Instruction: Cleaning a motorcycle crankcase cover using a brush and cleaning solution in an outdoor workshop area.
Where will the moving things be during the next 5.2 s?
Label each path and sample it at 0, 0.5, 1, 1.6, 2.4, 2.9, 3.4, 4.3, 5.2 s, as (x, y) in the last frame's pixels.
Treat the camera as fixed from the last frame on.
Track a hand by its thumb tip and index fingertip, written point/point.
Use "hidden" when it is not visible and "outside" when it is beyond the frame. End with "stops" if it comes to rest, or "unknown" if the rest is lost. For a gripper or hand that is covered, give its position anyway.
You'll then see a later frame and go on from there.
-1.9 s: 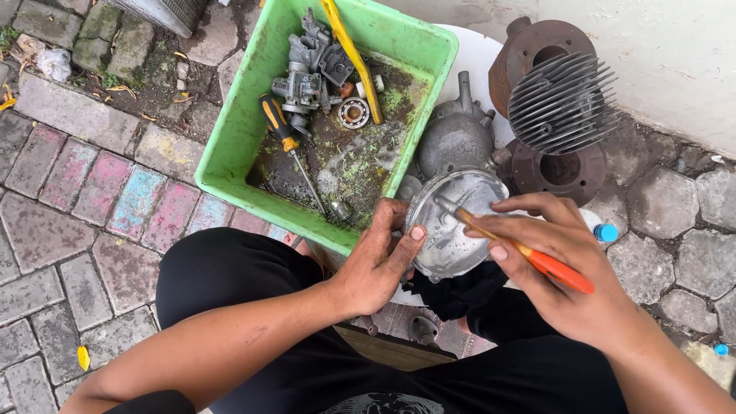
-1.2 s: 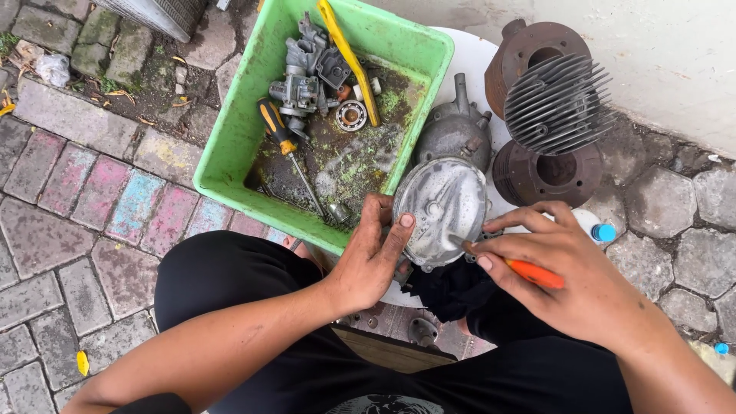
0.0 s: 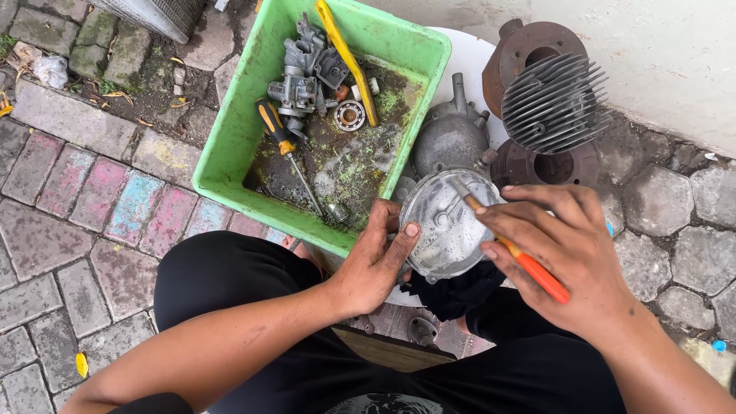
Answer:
round silver crankcase cover: (450, 223) (450, 226) (430, 203) (401, 194) (392, 175) (355, 94) (405, 142) (390, 164) (375, 166)
orange-tipped wooden paintbrush: (508, 239) (503, 250) (448, 304) (419, 259) (421, 247) (382, 162) (413, 225) (395, 247) (377, 249)
plastic bottle with blue cap: (607, 228) (607, 228) (607, 228) (607, 228) (659, 165) hidden hidden outside outside
left hand: (414, 228)/(405, 230) (414, 228)/(406, 230) (398, 217)/(359, 196) (400, 225)/(345, 203) (391, 209)/(358, 179) (358, 136)/(333, 124) (407, 188)/(368, 145) (367, 199)/(362, 192) (368, 209)/(316, 176)
right hand: (483, 247)/(483, 224) (478, 255)/(480, 231) (423, 306)/(430, 282) (532, 188)/(606, 137) (595, 151)/(681, 131) unknown

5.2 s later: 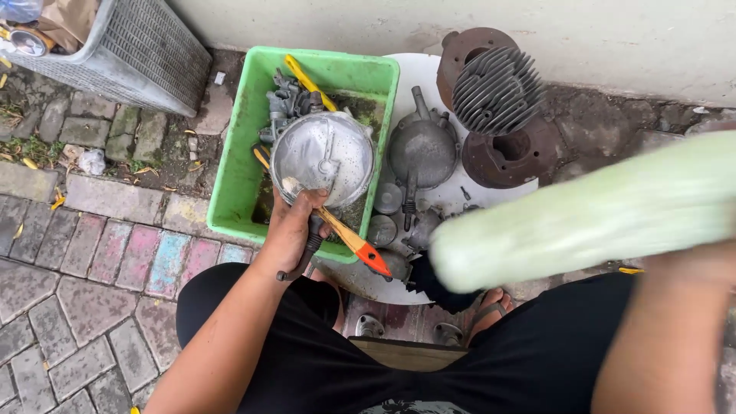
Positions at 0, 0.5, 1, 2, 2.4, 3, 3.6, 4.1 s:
round silver crankcase cover: (323, 160) (320, 162) (316, 173) (387, 199) (395, 196) (381, 199) (389, 209) (380, 205)
orange-tipped wooden paintbrush: (339, 229) (339, 230) (335, 236) (401, 271) (406, 267) (393, 272) (395, 281) (389, 274)
plastic bottle with blue cap: (615, 209) (647, 176) (611, 200) (493, 93) (632, 82) (552, 220) (536, 191) (550, 160)
left hand: (316, 191)/(282, 180) (315, 192)/(280, 180) (314, 201)/(297, 181) (380, 228)/(344, 194) (385, 229)/(347, 194) (377, 234)/(333, 192) (380, 243)/(341, 197) (372, 238)/(340, 195)
right hand: (606, 225)/(692, 159) (552, 216)/(664, 158) (596, 205)/(701, 155) (484, 124)/(548, 16) (694, 66)/(652, 18) (513, 251)/(522, 168) (502, 216)/(528, 151) (557, 180)/(566, 145)

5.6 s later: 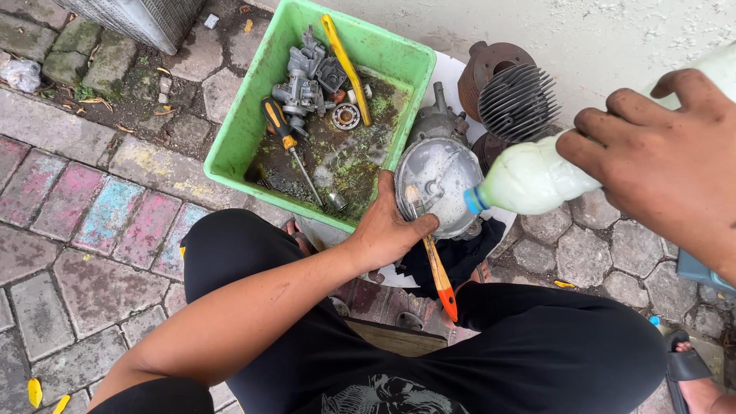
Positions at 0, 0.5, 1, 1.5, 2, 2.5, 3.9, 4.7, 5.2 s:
plastic bottle with blue cap: (609, 144) (599, 135) (605, 138) (598, 134) (605, 130) (610, 135) (605, 132) (617, 156) (616, 142)
right hand: (626, 118)/(604, 146) (615, 128)/(598, 140) (611, 116)/(597, 152) (630, 112)/(613, 141) (642, 106)/(633, 128) (645, 106)/(635, 134) (618, 119)/(604, 140) (607, 149)/(597, 168) (606, 140)/(597, 165)

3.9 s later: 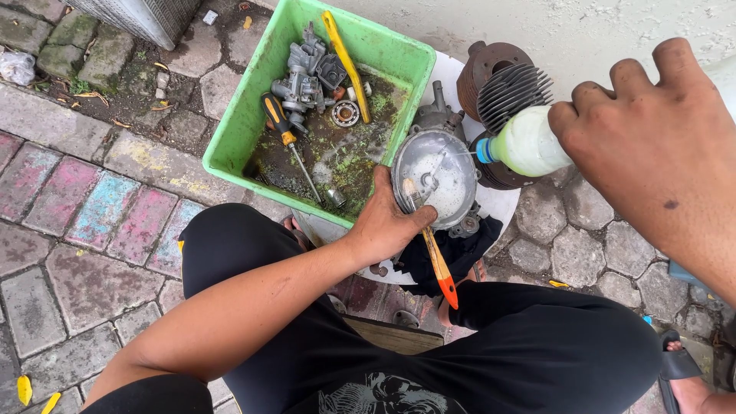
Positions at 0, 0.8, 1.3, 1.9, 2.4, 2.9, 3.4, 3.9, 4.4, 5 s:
round silver crankcase cover: (435, 179) (437, 180) (438, 182) (437, 183) (437, 187) (437, 181) (399, 141) (396, 136) (416, 146) (426, 148)
orange-tipped wooden paintbrush: (432, 246) (434, 248) (434, 250) (432, 251) (432, 253) (435, 248) (402, 209) (401, 201) (416, 212) (431, 212)
plastic bottle with blue cap: (604, 127) (615, 150) (614, 136) (610, 143) (591, 136) (588, 148) (570, 131) (527, 146) (537, 176) (541, 180)
left hand: (430, 209)/(401, 181) (433, 211)/(405, 181) (433, 213)/(405, 183) (433, 214)/(404, 185) (434, 216)/(404, 187) (431, 209)/(404, 179) (400, 177)/(368, 138) (397, 169)/(372, 140) (413, 178)/(392, 145) (426, 178)/(390, 147)
right hand: (616, 114)/(602, 135) (605, 144)/(595, 162) (605, 134)/(595, 159) (581, 140)/(565, 169) (568, 143)/(556, 149) (543, 179)/(550, 133) (562, 153)/(573, 106) (525, 163)/(544, 127) (542, 198)/(554, 166) (436, 275)/(433, 212)

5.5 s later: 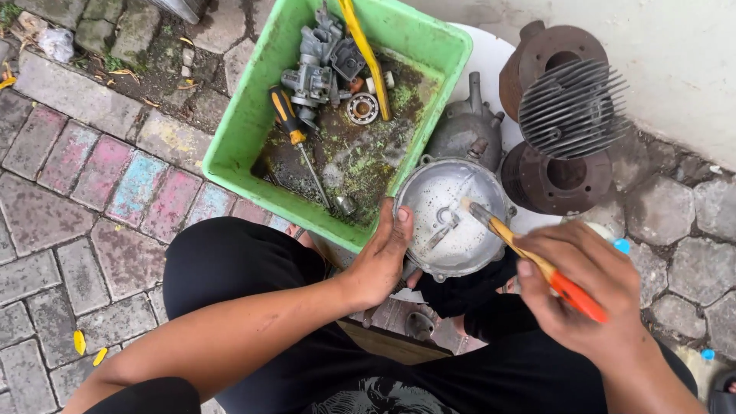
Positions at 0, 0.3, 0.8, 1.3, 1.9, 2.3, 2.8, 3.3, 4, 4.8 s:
round silver crankcase cover: (451, 217) (453, 222) (452, 226) (448, 227) (455, 239) (456, 241) (463, 253) (454, 240) (449, 226) (448, 226)
orange-tipped wooden paintbrush: (530, 255) (533, 263) (544, 247) (536, 258) (507, 269) (507, 266) (507, 265) (525, 260) (522, 258) (521, 249)
left hand: (406, 212)/(388, 196) (406, 214)/(389, 200) (408, 220)/(386, 202) (407, 223)/(387, 202) (410, 229)/(394, 207) (411, 230)/(396, 213) (420, 238)/(400, 220) (411, 230)/(393, 212) (408, 222)/(388, 203) (407, 220)/(387, 201)
right hand: (525, 263)/(522, 251) (520, 253)/(516, 256) (529, 255)/(523, 252) (528, 254)/(520, 253) (491, 270)/(486, 262) (492, 274)/(485, 268) (489, 270)/(489, 263) (515, 259)/(511, 256) (511, 261)/(507, 253) (507, 263)/(503, 252)

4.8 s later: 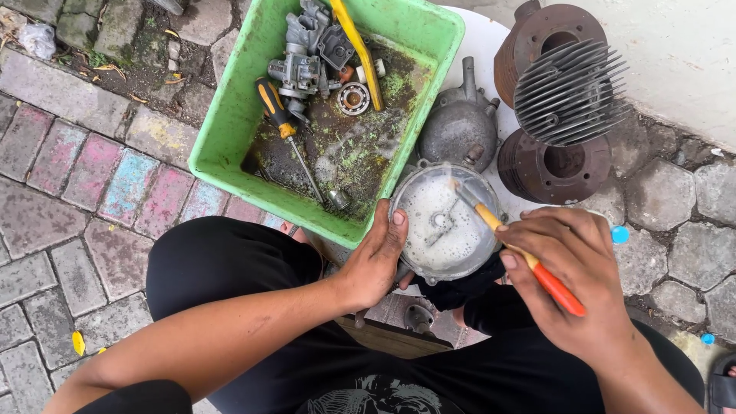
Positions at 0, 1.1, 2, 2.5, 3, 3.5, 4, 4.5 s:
round silver crankcase cover: (445, 222) (452, 240) (452, 238) (445, 224) (444, 222) (444, 222) (444, 220) (453, 237)
orange-tipped wooden paintbrush: (517, 246) (497, 280) (505, 259) (507, 259) (514, 272) (513, 269) (518, 265) (506, 277)
left hand: (403, 216)/(384, 197) (412, 231)/(395, 208) (410, 227)/(394, 207) (408, 217)/(390, 202) (407, 217)/(387, 198) (404, 215)/(384, 198) (406, 216)/(386, 198) (411, 225)/(394, 206)
right hand: (503, 260)/(499, 249) (480, 276)/(474, 265) (490, 261)/(490, 248) (497, 268)/(499, 253) (499, 277)/(496, 263) (501, 272)/(496, 269) (507, 265)/(502, 264) (494, 272)/(486, 262)

